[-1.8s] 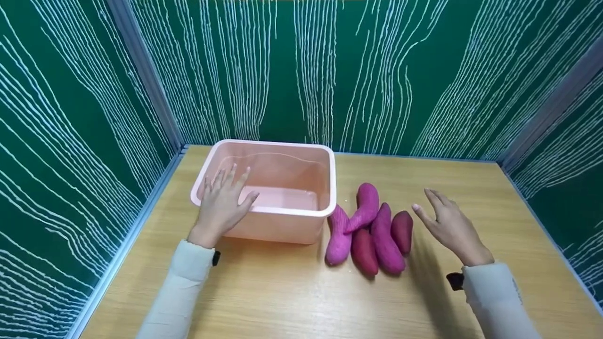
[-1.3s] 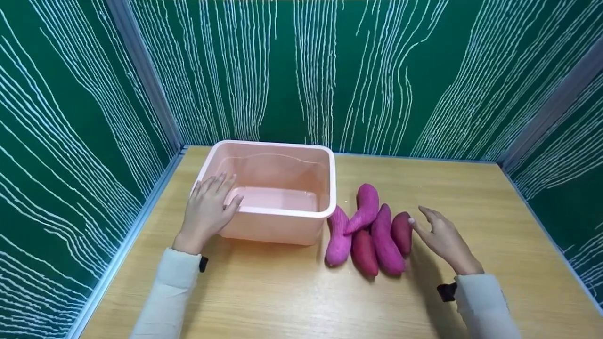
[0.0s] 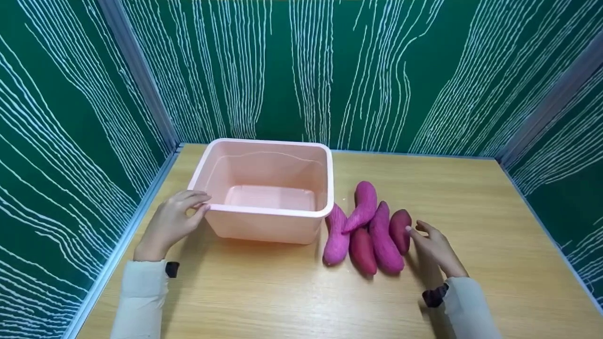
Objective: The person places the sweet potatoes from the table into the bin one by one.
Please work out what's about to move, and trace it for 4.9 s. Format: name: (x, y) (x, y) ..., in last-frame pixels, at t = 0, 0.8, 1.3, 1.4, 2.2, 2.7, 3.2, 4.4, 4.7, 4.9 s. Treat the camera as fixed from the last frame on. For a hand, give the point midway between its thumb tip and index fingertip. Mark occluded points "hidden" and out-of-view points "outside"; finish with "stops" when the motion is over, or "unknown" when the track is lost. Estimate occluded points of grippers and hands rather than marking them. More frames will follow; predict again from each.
small dark red sweet potato: (400, 230) (400, 230) (400, 231) (399, 230) (400, 230) (400, 230) (402, 228) (397, 203) (392, 196) (386, 190)
right hand: (424, 222) (416, 220) (416, 220) (415, 220) (416, 220) (415, 223) (418, 220) (412, 196) (406, 189) (402, 184)

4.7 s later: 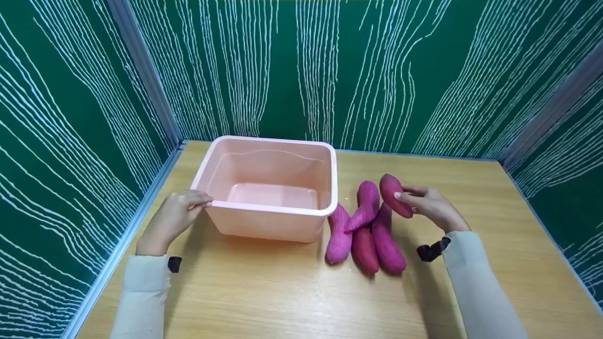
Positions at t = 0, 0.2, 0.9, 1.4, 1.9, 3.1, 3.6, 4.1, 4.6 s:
small dark red sweet potato: (395, 196) (390, 190) (372, 173) (360, 160) (338, 154) (290, 153) (288, 156) (290, 158) (291, 164)
right hand: (409, 190) (405, 185) (386, 167) (371, 155) (348, 149) (301, 149) (297, 151) (299, 155) (301, 160)

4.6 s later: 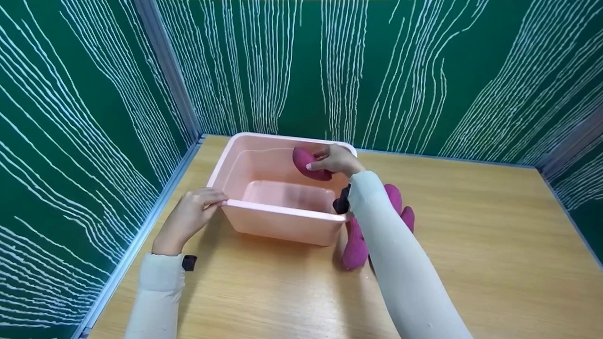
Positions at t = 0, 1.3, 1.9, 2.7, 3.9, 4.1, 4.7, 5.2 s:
small dark red sweet potato: (310, 165) (286, 205) hidden hidden hidden hidden hidden hidden
right hand: (320, 161) (322, 165) (321, 162) (322, 149) (343, 139) (350, 139) (370, 142) (386, 151)

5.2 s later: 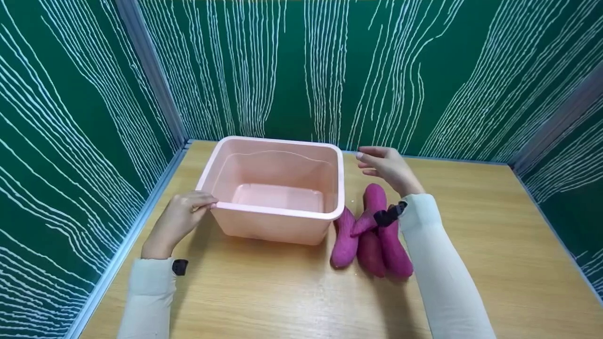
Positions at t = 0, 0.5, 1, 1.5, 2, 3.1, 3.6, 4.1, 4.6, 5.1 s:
right hand: (370, 151) (385, 167) (395, 184) (405, 201) (411, 217) (405, 233) stops

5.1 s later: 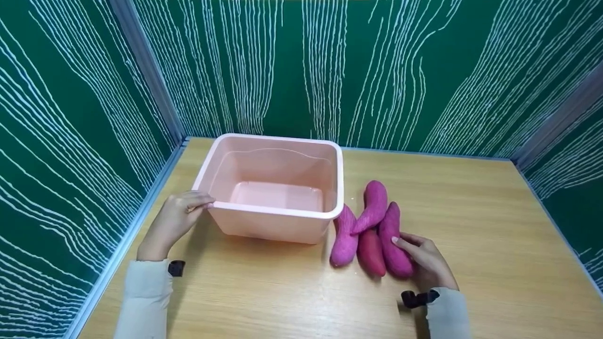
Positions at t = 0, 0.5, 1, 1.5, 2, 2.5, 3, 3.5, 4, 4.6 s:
long curved purple sweet potato: (393, 242) (395, 242) (399, 240) (402, 235) (404, 227) (402, 218) (397, 209) (389, 198) (382, 188) (376, 174)
right hand: (406, 233) (409, 234) (412, 232) (417, 227) (420, 219) (419, 211) (414, 201) (405, 191) (399, 181) (392, 170)

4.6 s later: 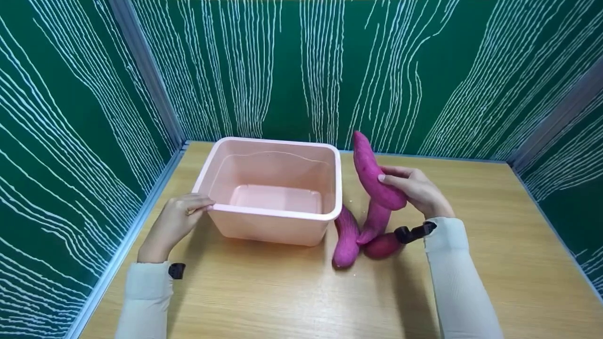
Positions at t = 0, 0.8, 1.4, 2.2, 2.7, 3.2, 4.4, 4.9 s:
long curved purple sweet potato: (373, 176) (355, 164) (337, 157) (309, 156) (294, 159) (286, 165) (284, 174) (286, 193)
right hand: (389, 172) (369, 160) (351, 154) (324, 151) (309, 155) (301, 160) (298, 170) (301, 166)

